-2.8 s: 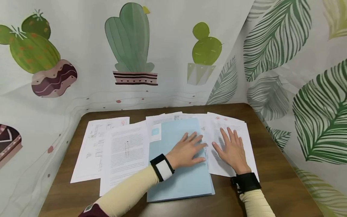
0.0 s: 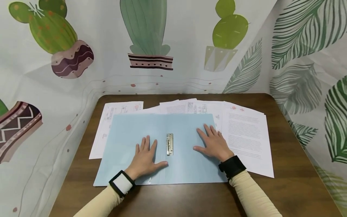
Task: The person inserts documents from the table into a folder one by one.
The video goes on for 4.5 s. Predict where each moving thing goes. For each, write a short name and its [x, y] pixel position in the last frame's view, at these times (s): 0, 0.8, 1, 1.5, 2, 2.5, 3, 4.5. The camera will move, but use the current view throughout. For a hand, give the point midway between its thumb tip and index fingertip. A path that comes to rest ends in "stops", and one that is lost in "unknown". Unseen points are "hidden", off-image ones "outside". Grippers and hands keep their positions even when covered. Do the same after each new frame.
right hand: [193, 138] [183, 137] [173, 141] unknown

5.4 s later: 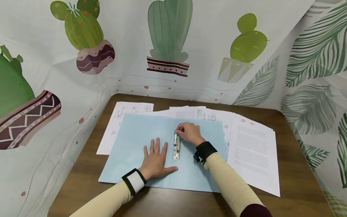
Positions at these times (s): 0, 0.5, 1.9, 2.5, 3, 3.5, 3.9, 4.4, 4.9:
right hand: [173, 132] [176, 131] [233, 145] [262, 142] [264, 144] [268, 147] [268, 147] [269, 145] [273, 148]

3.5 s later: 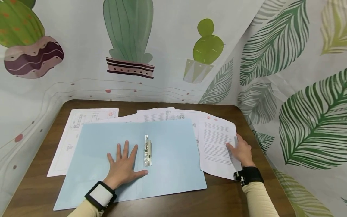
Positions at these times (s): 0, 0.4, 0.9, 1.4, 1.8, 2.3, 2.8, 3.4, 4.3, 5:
white sheet of printed text: [220, 148] [220, 148] [220, 148] [220, 148] [220, 148] [220, 147] [230, 134] [230, 119] [206, 126] [192, 135]
right hand: [230, 140] [230, 140] [230, 138] [234, 140] [234, 143] [235, 142] [250, 126] [251, 114] [224, 119] [209, 126]

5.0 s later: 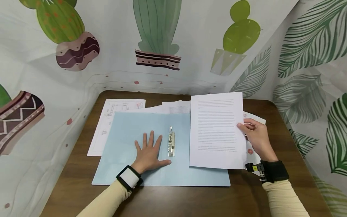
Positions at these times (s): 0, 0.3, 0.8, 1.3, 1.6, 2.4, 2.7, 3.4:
white sheet of printed text: [217, 131] [212, 133] [206, 138] [201, 142] [200, 143] [198, 146] stops
right hand: [236, 123] [231, 125] [223, 130] [217, 132] [215, 133] [212, 135] stops

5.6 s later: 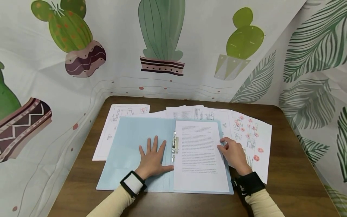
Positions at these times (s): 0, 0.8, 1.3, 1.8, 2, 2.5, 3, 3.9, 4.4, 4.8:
right hand: [216, 144] [230, 135] [242, 128] [248, 127] [250, 128] [255, 128] stops

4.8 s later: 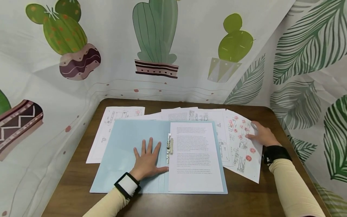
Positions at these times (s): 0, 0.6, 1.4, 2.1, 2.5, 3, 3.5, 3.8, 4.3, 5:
diagram sheet with red stamps: [240, 144] [240, 145] [242, 144] [242, 144] [246, 143] [259, 134] [268, 123] [271, 116] [261, 115] [235, 130]
right hand: [246, 129] [248, 127] [261, 126] [258, 130] [265, 125] [283, 114] [298, 104] [303, 97] [291, 98] [256, 107]

